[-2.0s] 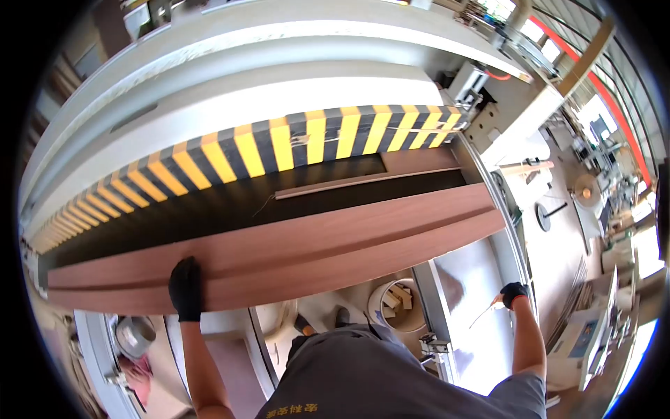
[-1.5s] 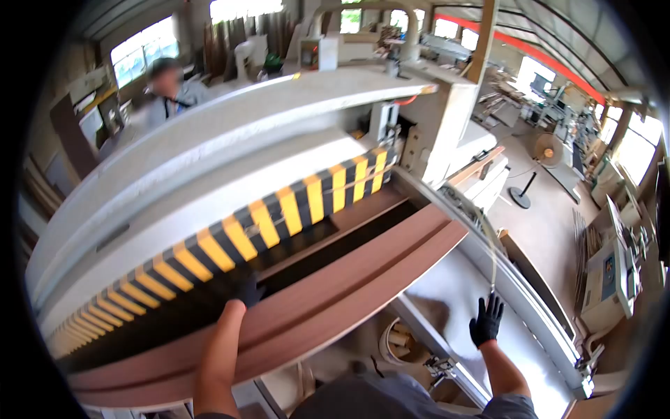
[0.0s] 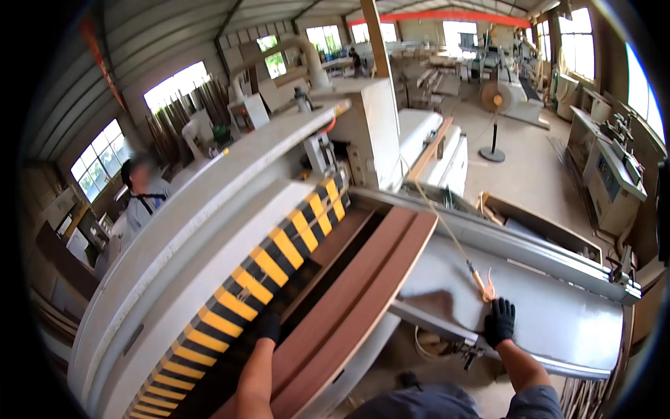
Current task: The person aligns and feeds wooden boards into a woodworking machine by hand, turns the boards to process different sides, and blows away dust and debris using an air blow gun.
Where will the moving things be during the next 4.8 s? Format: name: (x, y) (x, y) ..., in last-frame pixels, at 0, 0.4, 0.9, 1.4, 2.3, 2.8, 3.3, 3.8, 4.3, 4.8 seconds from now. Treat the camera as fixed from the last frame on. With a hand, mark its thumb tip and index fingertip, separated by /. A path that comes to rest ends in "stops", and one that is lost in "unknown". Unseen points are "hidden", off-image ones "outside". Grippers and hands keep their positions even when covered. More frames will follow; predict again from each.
long reddish-brown stepped board: (343, 312) (343, 312) (343, 312) (343, 312) (343, 312) (282, 391) (254, 397) (267, 364) (277, 362) (292, 361)
thin brown offcut with long narrow strips: (327, 255) (328, 257) (342, 271) (536, 212) hidden hidden hidden hidden hidden hidden
left hand: (275, 315)/(275, 316) (283, 324)/(281, 323) (274, 358)/(264, 358) (468, 265)/(458, 258) (443, 323)/(436, 303) outside outside/(237, 410) outside/(232, 399) outside/(235, 409) outside/(238, 409)
right hand: (487, 318)/(496, 298) (487, 317)/(495, 299) (486, 317)/(494, 299) (484, 324)/(491, 306) (483, 328)/(489, 307) (364, 359)/(335, 345) (331, 336)/(308, 337) (316, 329)/(295, 327) (325, 346)/(307, 330) (471, 281)/(473, 279)

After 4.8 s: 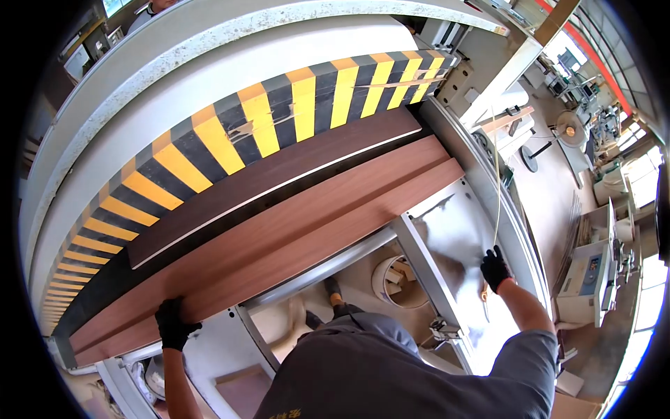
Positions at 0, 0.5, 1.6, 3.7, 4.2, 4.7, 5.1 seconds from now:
long reddish-brown stepped board: (267, 251) (270, 246) (218, 272) (168, 309) stops
orange air blow gun: (486, 290) (451, 184) (292, 218) hidden (467, 259) (464, 261) (462, 262)
right hand: (486, 266)/(487, 265) (464, 207)/(454, 211) (300, 202)/(303, 223) unknown

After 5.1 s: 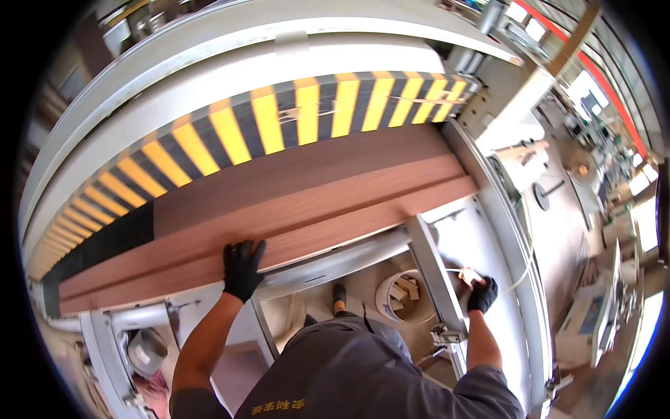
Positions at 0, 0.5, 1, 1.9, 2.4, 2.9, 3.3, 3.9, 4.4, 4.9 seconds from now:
long reddish-brown stepped board: (274, 228) (274, 228) (274, 228) (274, 228) (169, 252) (159, 253) (168, 249) stops
orange air blow gun: (470, 277) (473, 282) (474, 283) hidden hidden hidden hidden hidden hidden (485, 277)

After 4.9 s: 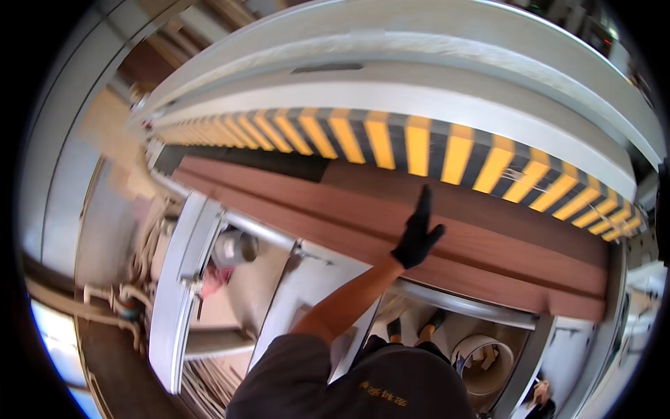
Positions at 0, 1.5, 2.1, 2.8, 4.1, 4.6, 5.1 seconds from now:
long reddish-brown stepped board: (361, 222) (297, 222) (288, 220) (318, 223) (394, 243) (477, 255) (485, 251)
orange air blow gun: (541, 392) hidden hidden hidden (520, 418) (520, 418) (588, 367)
left hand: (443, 224)/(426, 187) (266, 214)/(259, 232) (255, 200)/(231, 212) (293, 207)/(289, 210) (378, 198)/(374, 194) (426, 290)/(442, 257) (427, 284)/(439, 257)
right hand: (540, 397)/(545, 396) (463, 323)/(472, 286) (459, 295)/(460, 263) (440, 291)/(456, 263) (441, 278)/(455, 264) (537, 400)/(538, 399) (588, 372)/(584, 378)

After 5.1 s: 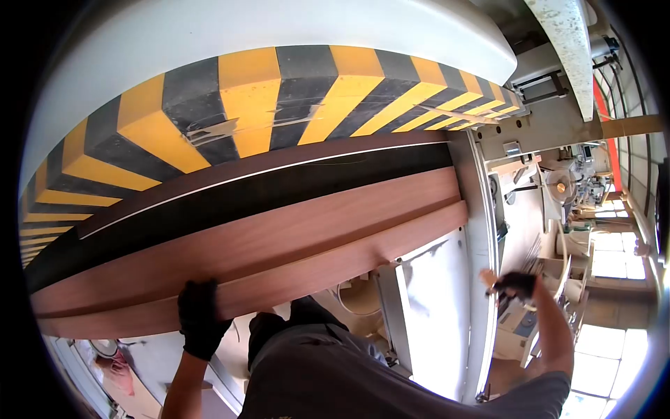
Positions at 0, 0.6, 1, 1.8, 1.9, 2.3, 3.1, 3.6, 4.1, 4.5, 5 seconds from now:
long reddish-brown stepped board: (256, 251) (208, 274) (150, 294) (143, 298) (138, 300) (130, 299) (139, 297) (141, 300) (136, 294) (127, 298) (129, 294)
orange air blow gun: (490, 280) (458, 185) (260, 231) hidden hidden hidden hidden hidden hidden hidden hidden
left hand: (227, 307)/(212, 279) (229, 310)/(210, 280) (229, 313)/(207, 282) (121, 305)/(120, 311) (121, 306)/(121, 312) (107, 312)/(109, 312) (103, 313)/(106, 314) (104, 315)/(107, 315) (106, 310)/(107, 310) stops
right hand: (493, 286)/(490, 288) (463, 192)/(461, 191) (273, 232)/(272, 226) (422, 328)/(424, 317) (438, 319)/(440, 306) (300, 276)/(296, 258) (295, 260)/(299, 253) (294, 262)/(298, 255) (298, 253)/(303, 246) (299, 257)/(302, 250) (298, 254)/(301, 244)

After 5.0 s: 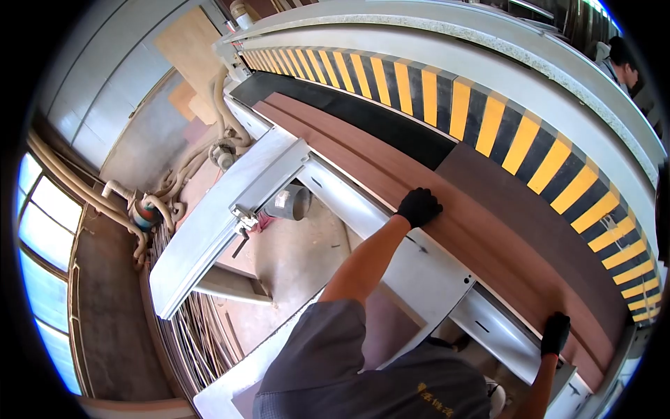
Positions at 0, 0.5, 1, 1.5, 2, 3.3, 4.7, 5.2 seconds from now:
long reddish-brown stepped board: (461, 225) (482, 247) (499, 261) (501, 260) (489, 251) (442, 217) (419, 202) (419, 201)
left hand: (437, 204)/(433, 206) (381, 174)/(381, 173) (385, 176)/(384, 175) (380, 185)/(382, 173) (375, 201)/(394, 175) (388, 195)/(399, 175) (377, 206)/(393, 177) (377, 206)/(393, 176)
right hand: (553, 316)/(555, 314) (555, 313)/(554, 319) (556, 313)/(556, 317) (547, 317)/(558, 315) (536, 332)/(558, 312) (538, 332)/(557, 316) (526, 328)/(558, 309) (528, 332)/(558, 312)

